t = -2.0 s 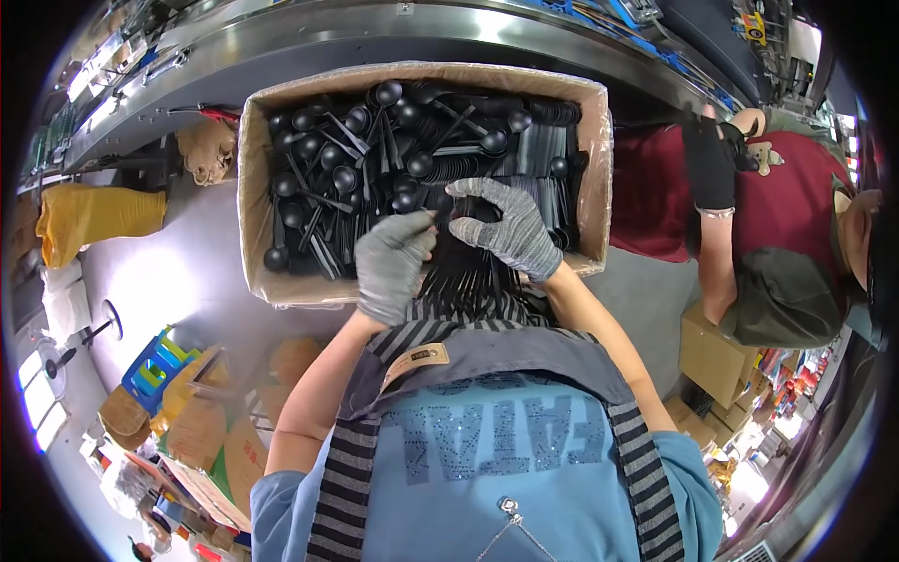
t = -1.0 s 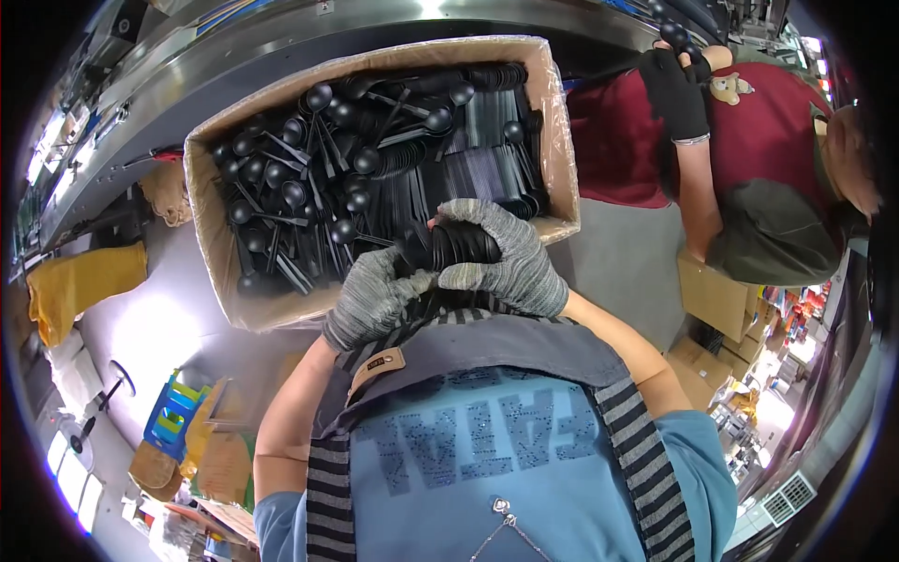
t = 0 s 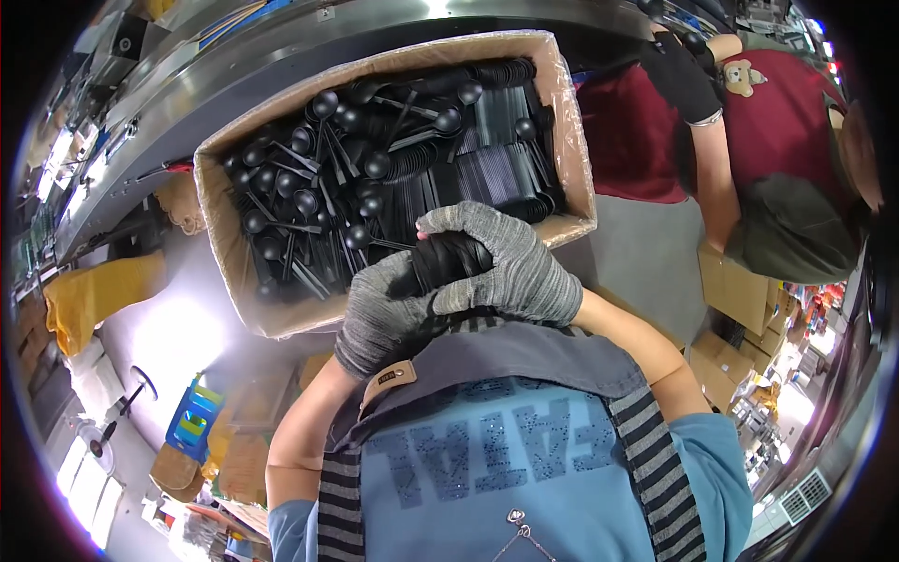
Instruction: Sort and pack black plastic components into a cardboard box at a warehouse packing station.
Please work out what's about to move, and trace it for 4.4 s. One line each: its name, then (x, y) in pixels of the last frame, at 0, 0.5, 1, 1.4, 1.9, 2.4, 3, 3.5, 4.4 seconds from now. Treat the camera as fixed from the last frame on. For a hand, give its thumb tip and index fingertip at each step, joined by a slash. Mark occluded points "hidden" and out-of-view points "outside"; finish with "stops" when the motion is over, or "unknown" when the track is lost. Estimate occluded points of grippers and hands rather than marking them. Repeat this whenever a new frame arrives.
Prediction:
stack of black plastic spoons: (449, 261) (461, 250) (457, 254) (459, 252) (474, 254) (486, 235) hidden hidden hidden
left hand: (460, 311)/(453, 262) (468, 288)/(456, 262) (478, 293)/(472, 250) (491, 285)/(484, 251) (490, 280)/(487, 255) (478, 247)/(467, 204) (401, 179)/(383, 163) (328, 250)/(310, 244) (263, 196)/(243, 193)
right hand: (439, 306)/(431, 228) (460, 290)/(462, 215) (458, 293)/(466, 209) (462, 298)/(458, 214) (481, 297)/(469, 198) (453, 214)/(453, 175) unknown

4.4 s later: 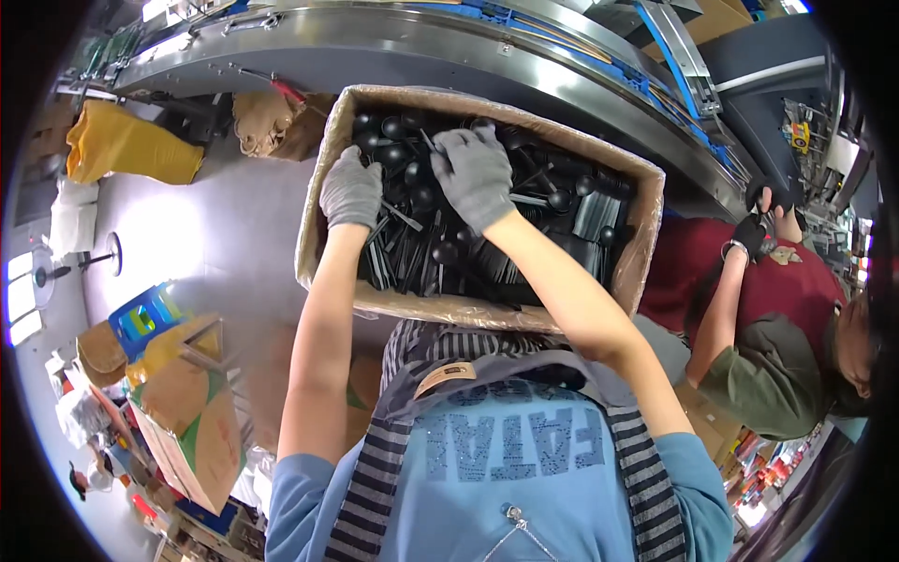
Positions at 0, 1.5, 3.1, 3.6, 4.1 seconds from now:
stack of black plastic spoons: (393, 166) (437, 172) (495, 200) (492, 205) (490, 236)
left hand: (372, 165)/(353, 151) (432, 185)/(433, 180) (498, 215)/(496, 231) (494, 222)/(496, 223) (495, 251)/(488, 255)
right hand: (438, 156)/(443, 143) (463, 187)/(474, 174) (531, 204)/(527, 187) (531, 212)/(540, 187) (529, 235)/(519, 228)

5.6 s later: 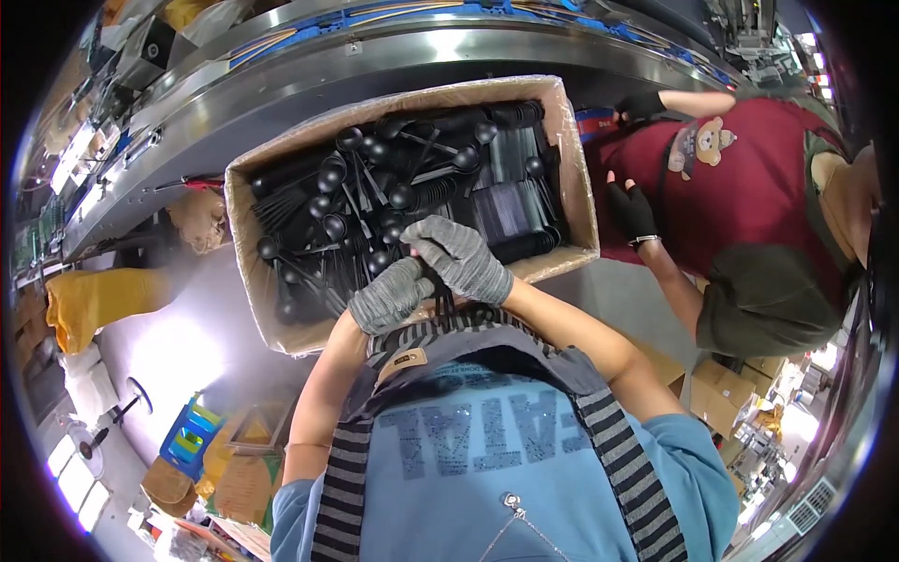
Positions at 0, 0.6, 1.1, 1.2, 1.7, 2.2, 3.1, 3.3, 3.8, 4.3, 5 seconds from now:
stack of black plastic spoons: (421, 260) (364, 161) (372, 153) (356, 162) (436, 229) (451, 262) (448, 264) (434, 258) (427, 261) (480, 244) (481, 259)
left hand: (422, 295)/(426, 270) (359, 145)/(331, 148) (354, 151)/(343, 146) (341, 148)/(333, 143) (447, 245)/(437, 246) (472, 287)/(471, 258) (448, 296)/(458, 284) (444, 298)/(451, 287) (440, 299)/(437, 287) (481, 285)/(478, 267) (497, 295)/(483, 267)
right hand: (419, 247)/(412, 236) (377, 133)/(380, 124) (415, 131)/(402, 128) (430, 113)/(416, 104) (441, 205)/(439, 202) (443, 282)/(438, 231) (431, 272)/(431, 246) (419, 275)/(421, 238) (411, 274)/(424, 240) (468, 273)/(475, 214) (483, 276)/(489, 230)

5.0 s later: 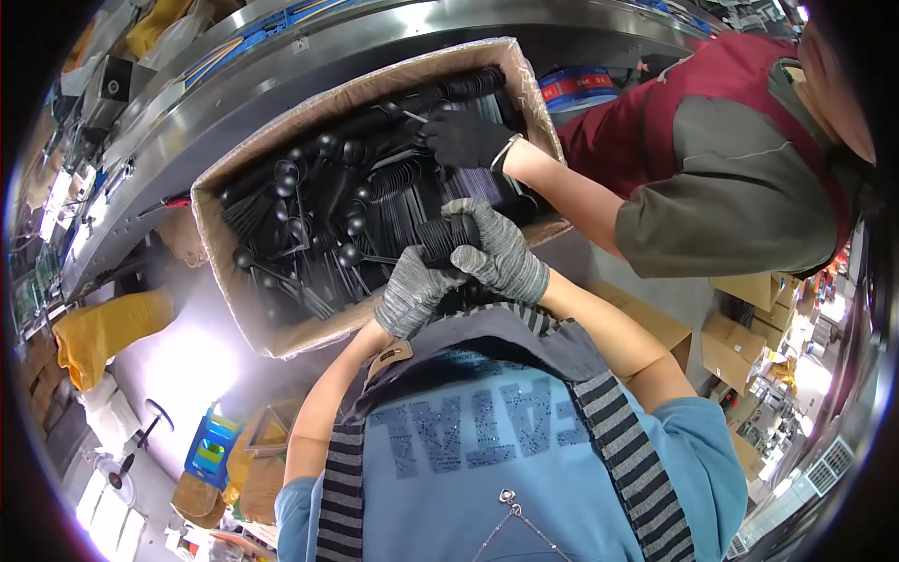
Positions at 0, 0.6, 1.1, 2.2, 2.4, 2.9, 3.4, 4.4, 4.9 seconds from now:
stack of black plastic spoons: (447, 240) (451, 241) (463, 238) (495, 151) (530, 132) (518, 79) hidden hidden hidden
left hand: (470, 276)/(455, 247) (472, 275)/(476, 252) (487, 271)/(488, 238) (511, 184)/(517, 139) (534, 160)/(543, 131) (532, 118)/(530, 104) (503, 65)/(443, 19) (431, 114)/(406, 99) (403, 144)/(380, 132)
right hand: (446, 260)/(450, 210) (454, 279)/(443, 214) (469, 271)/(444, 198) (496, 167)/(481, 108) (547, 145)/(518, 82) (539, 102)/(494, 46) unknown

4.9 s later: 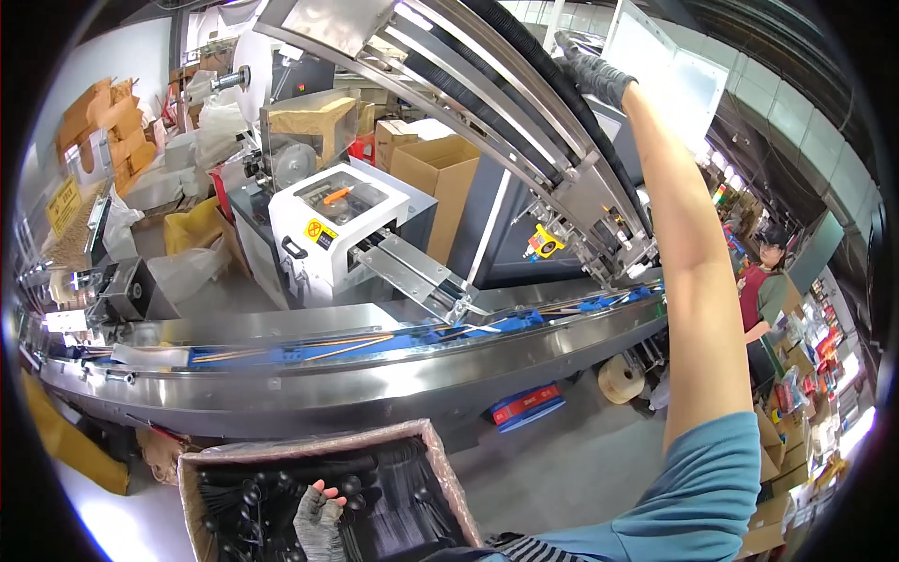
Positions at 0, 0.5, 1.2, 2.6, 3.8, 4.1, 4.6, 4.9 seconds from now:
bunch of black plastic spoons: hidden hidden (229, 524) (248, 536) (269, 521) (262, 523) (236, 536) (240, 525)
left hand: (334, 496)/(321, 481) (230, 540)/(220, 535) (241, 530)/(219, 522) (271, 545)/(242, 529) (289, 541)/(248, 516) (284, 544)/(255, 522) (263, 558)/(254, 524) (270, 552)/(265, 517)

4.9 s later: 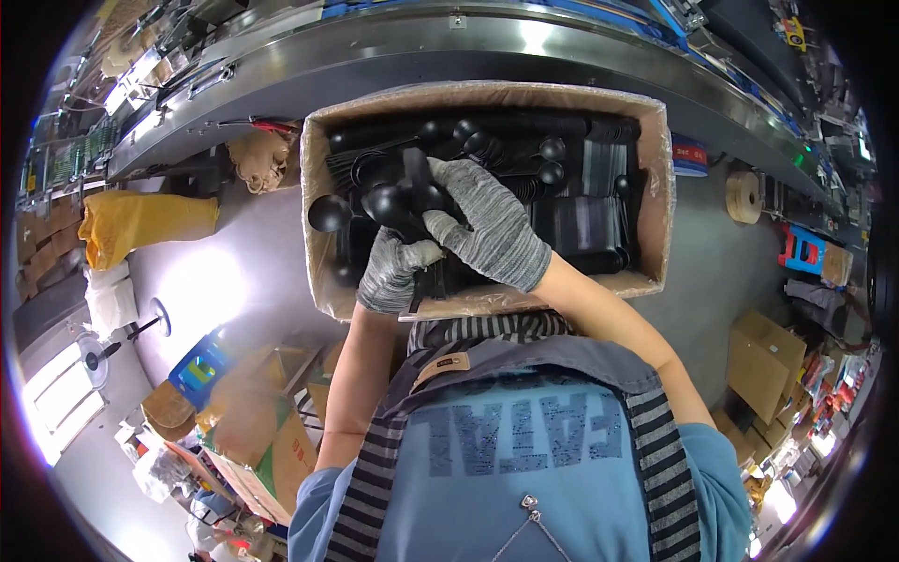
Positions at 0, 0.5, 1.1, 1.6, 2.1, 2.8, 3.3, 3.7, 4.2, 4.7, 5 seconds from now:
bunch of black plastic spoons: (398, 208) (439, 204) (446, 184) (430, 212) (451, 211) (489, 209) (421, 238) (420, 262) (454, 266) (473, 260) (481, 266)
left hand: (439, 249)/(435, 194) (469, 241)/(468, 195) (479, 221)/(464, 169) (429, 187)/(438, 174) (460, 230)/(477, 222) (487, 234)/(463, 201) (430, 256)/(442, 269) (436, 276)/(462, 282) (426, 270)/(418, 234) (462, 281)/(478, 289) (477, 273)/(480, 277)
right hand: (433, 217)/(431, 166) (463, 205)/(462, 155) (460, 193)/(476, 148) (498, 180)/(510, 165) (464, 198)/(457, 174) (472, 176)/(480, 169) (434, 222)/(413, 193) (415, 265)/(404, 234) (458, 232)/(440, 196) (483, 257)/(463, 217) (483, 256)/(483, 232)

